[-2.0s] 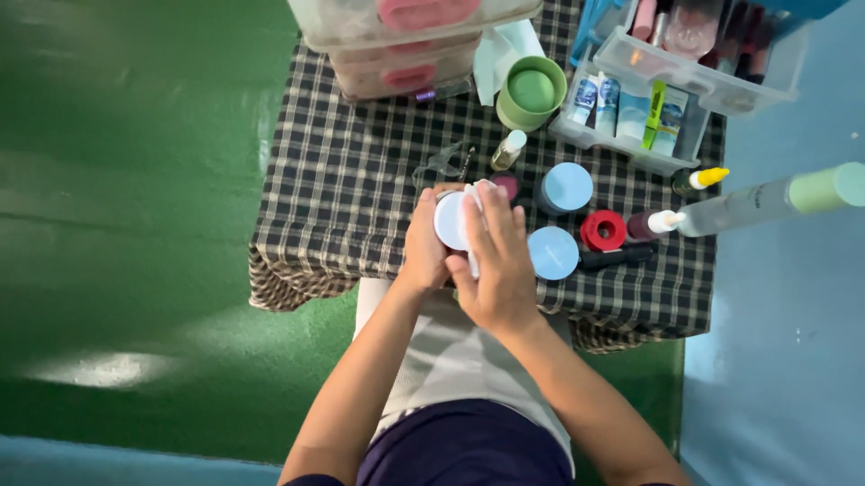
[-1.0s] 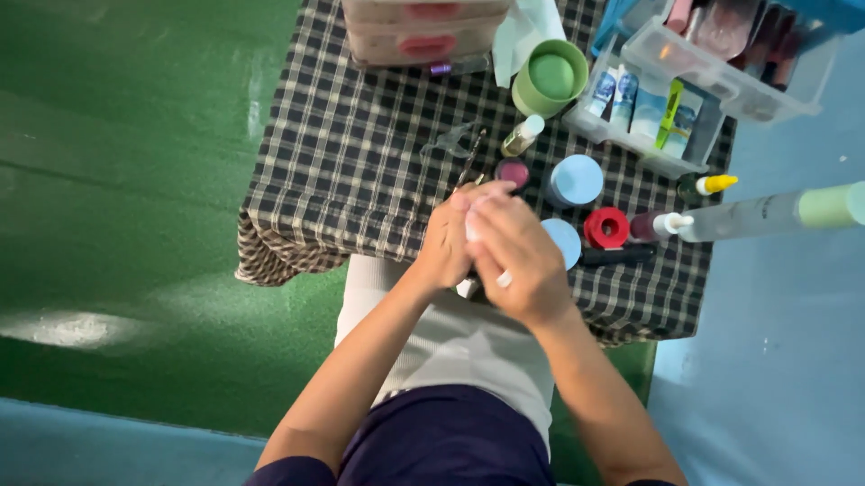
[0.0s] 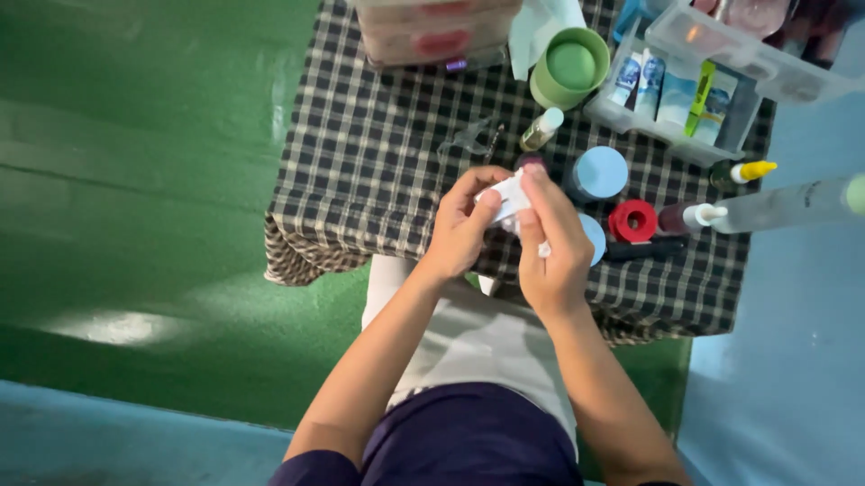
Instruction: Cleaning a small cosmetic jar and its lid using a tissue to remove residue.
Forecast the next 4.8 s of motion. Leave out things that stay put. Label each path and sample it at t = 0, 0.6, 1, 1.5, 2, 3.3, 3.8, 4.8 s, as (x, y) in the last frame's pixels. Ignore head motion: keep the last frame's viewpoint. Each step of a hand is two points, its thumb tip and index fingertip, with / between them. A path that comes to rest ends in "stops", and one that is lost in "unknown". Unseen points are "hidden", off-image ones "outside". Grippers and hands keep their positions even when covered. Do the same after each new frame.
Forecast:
small white cosmetic jar with lid: (500, 203) (467, 193) (466, 208) (483, 213) (489, 217) (484, 225) (488, 256) (499, 393)
crumpled white tissue: (516, 200) (487, 196) (488, 209) (506, 214) (524, 204) (503, 214) (526, 245) (535, 369)
left hand: (487, 188)/(505, 179) (464, 181)/(479, 175) (486, 213)/(476, 173) (495, 238)/(476, 173) (495, 243)/(479, 176) (493, 258)/(492, 189) (494, 289)/(491, 214) (509, 431)/(490, 328)
right hand: (521, 214)/(519, 181) (486, 213)/(476, 190) (497, 221)/(487, 188) (510, 226)/(504, 185) (524, 217)/(527, 176) (512, 241)/(503, 207) (540, 261)/(533, 233) (563, 422)/(551, 356)

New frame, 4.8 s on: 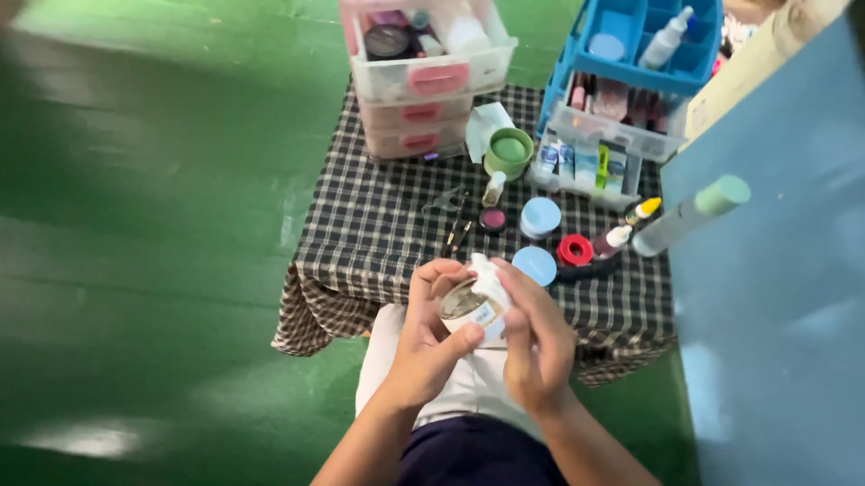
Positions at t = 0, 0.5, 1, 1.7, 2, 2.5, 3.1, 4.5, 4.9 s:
small white cosmetic jar with lid: (469, 311) (455, 283) (460, 263) (461, 247) (456, 249) (448, 246) (450, 246) (466, 251) (457, 250)
crumpled white tissue: (489, 283) (481, 275) (481, 242) (479, 246) (477, 249) (467, 241) (471, 247) (493, 234) (470, 244)
left hand: (477, 327)/(459, 272) (473, 306)/(451, 250) (462, 283)/(441, 238) (478, 264)/(456, 222) (475, 267)/(451, 224) (464, 266)/(436, 229) (463, 266)/(441, 226) (472, 278)/(460, 248) (453, 262)/(451, 255)
right hand: (512, 315)/(500, 278) (505, 302)/(495, 268) (502, 273)/(492, 240) (499, 275)/(488, 245) (499, 274)/(490, 244) (486, 274)/(478, 244) (490, 275)/(481, 246) (486, 280)/(488, 249) (472, 273)/(465, 255)

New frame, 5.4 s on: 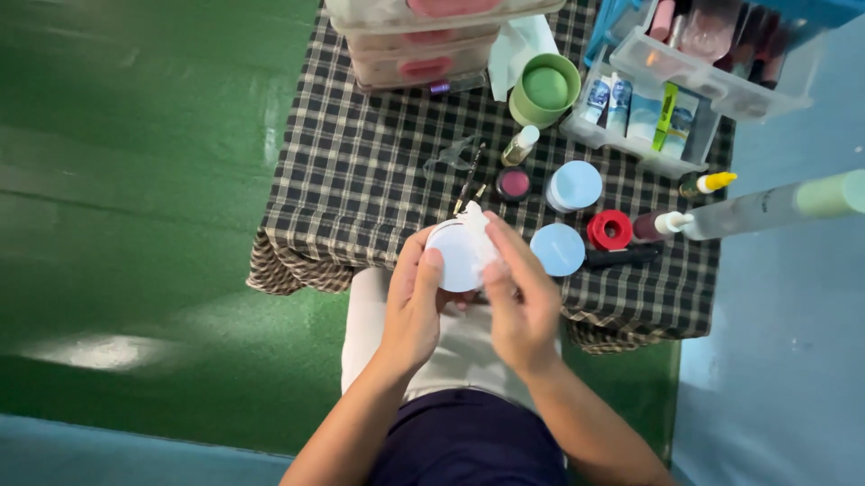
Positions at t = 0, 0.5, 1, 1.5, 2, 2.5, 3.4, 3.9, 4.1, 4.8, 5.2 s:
small white cosmetic jar with lid: (456, 255) (419, 249) (428, 265) (409, 268) (418, 278) (447, 279) (422, 287) (424, 276) (416, 286) (431, 290) (445, 267)
crumpled white tissue: (478, 236) (448, 259) (455, 262) (438, 271) (449, 275) (486, 274) (456, 286) (457, 282) (448, 290) (462, 298) (486, 283)
left hand: (428, 249)/(454, 235) (398, 248)/(418, 220) (410, 260)/(420, 241) (404, 251)/(404, 242) (429, 268)/(415, 253) (444, 269)/(431, 250) (432, 276)/(429, 257) (420, 265)/(418, 242) (427, 274)/(428, 250) (447, 277)/(433, 255) (455, 282)/(438, 238)
right hand: (489, 266)/(489, 228) (456, 297)/(464, 260) (467, 296)/(462, 261) (455, 310)/(452, 265) (468, 310)/(463, 260) (487, 301)/(484, 251) (475, 320)/(469, 267) (457, 312)/(461, 267) (459, 321)/(459, 272) (471, 325)/(468, 273) (489, 308)/(491, 257)

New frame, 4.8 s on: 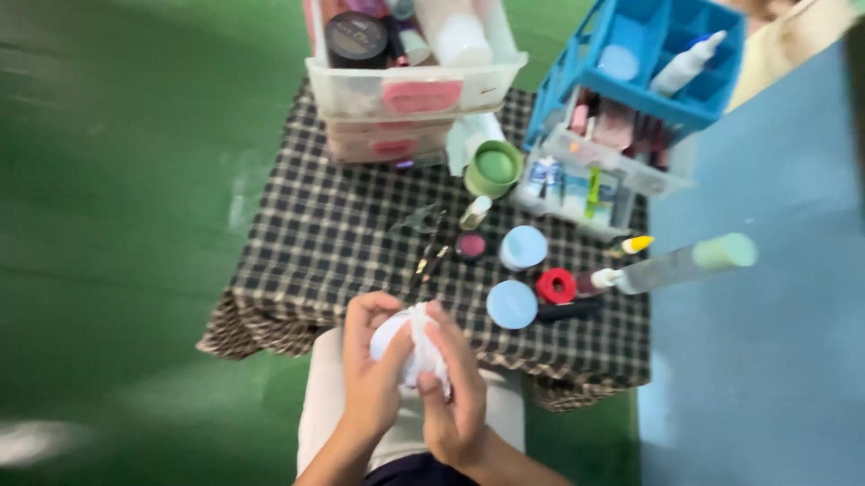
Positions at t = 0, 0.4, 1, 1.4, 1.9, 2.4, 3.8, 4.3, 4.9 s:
small white cosmetic jar with lid: (397, 346) (410, 322) (422, 353) (410, 331) (410, 313) (420, 320) (419, 333) (417, 326) (411, 332)
crumpled white tissue: (427, 350) (449, 335) (449, 325) (439, 329) (428, 310) (435, 307) (452, 325) (425, 310) (423, 319)
left hand: (412, 332)/(399, 311) (420, 336)/(404, 295) (431, 345)/(425, 320) (415, 322)/(403, 293) (379, 310)/(402, 281) (398, 318)/(417, 287) (394, 318)/(415, 302) (415, 335)/(415, 294) (433, 346)/(410, 302)
right hand: (436, 375)/(432, 326) (452, 357)/(452, 311) (475, 350)/(442, 303) (444, 336)/(432, 298) (428, 339)/(421, 305) (430, 339)/(411, 313) (452, 331)/(455, 301) (427, 345)/(414, 323) (417, 349)/(408, 337)

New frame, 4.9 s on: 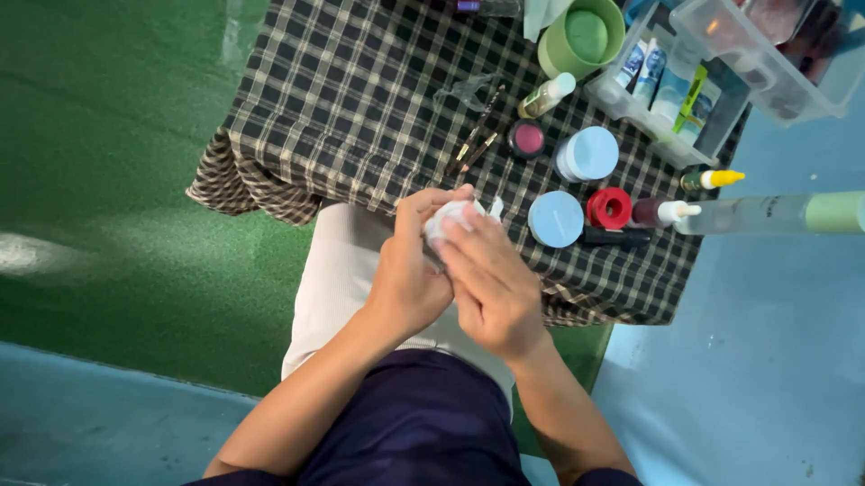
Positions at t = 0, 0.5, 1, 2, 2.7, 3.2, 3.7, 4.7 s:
small white cosmetic jar with lid: (445, 232) (463, 225) (454, 224) (426, 258) (393, 285) (383, 317) (390, 314) (447, 223)
crumpled white tissue: (465, 220) (494, 230) (484, 225) (447, 233) (426, 279) (427, 354) (430, 352) (482, 227)
left hand: (466, 252)/(452, 196) (476, 239)/(456, 187) (466, 240)/(448, 186) (455, 260)/(429, 221) (400, 262)/(408, 251) (376, 320)/(396, 270) (403, 322)/(375, 270) (434, 207)/(447, 188)
right hand: (452, 254)/(443, 238) (499, 236)/(503, 203) (495, 256)/(496, 211) (471, 262)/(449, 221) (441, 348)/(437, 284) (433, 394)/(436, 355) (439, 377)/(440, 351) (460, 281)/(454, 247)

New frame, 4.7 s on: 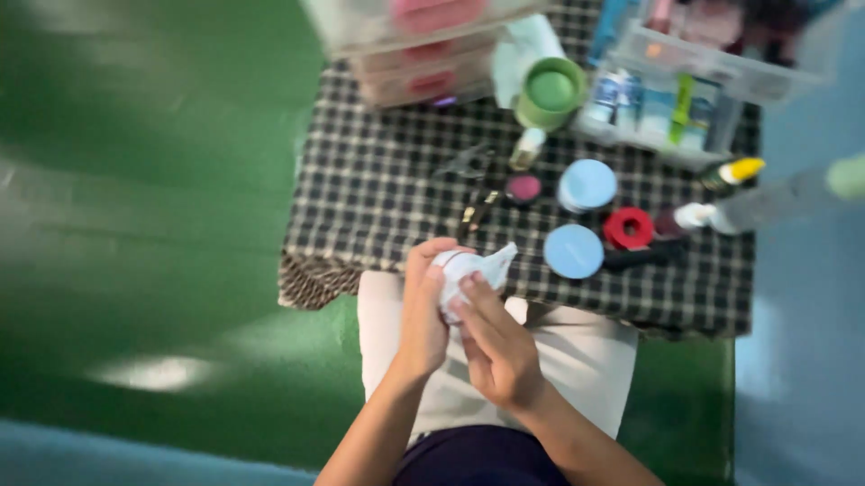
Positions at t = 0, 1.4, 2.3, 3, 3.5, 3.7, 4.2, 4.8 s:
small white cosmetic jar with lid: (454, 277) (456, 277) (474, 293) (477, 290) (482, 279) (484, 273) (501, 270) (497, 279)
crumpled white tissue: (481, 274) (469, 270) (485, 265) (492, 270) (500, 254) (513, 283) (518, 255) (516, 260)
left hand: (436, 267)/(451, 248) (445, 280)/(456, 260) (498, 312)/(470, 271) (492, 301)/(475, 263) (495, 297)/(460, 267) (497, 293)/(460, 248) (501, 299)/(476, 241) (504, 306)/(477, 243)
right hand: (473, 325)/(460, 296) (467, 324)/(464, 277) (495, 320)/(484, 271) (495, 308)/(485, 283) (515, 284)/(506, 253) (514, 293)/(517, 259) (525, 287)/(522, 253) (527, 293)/(520, 261)

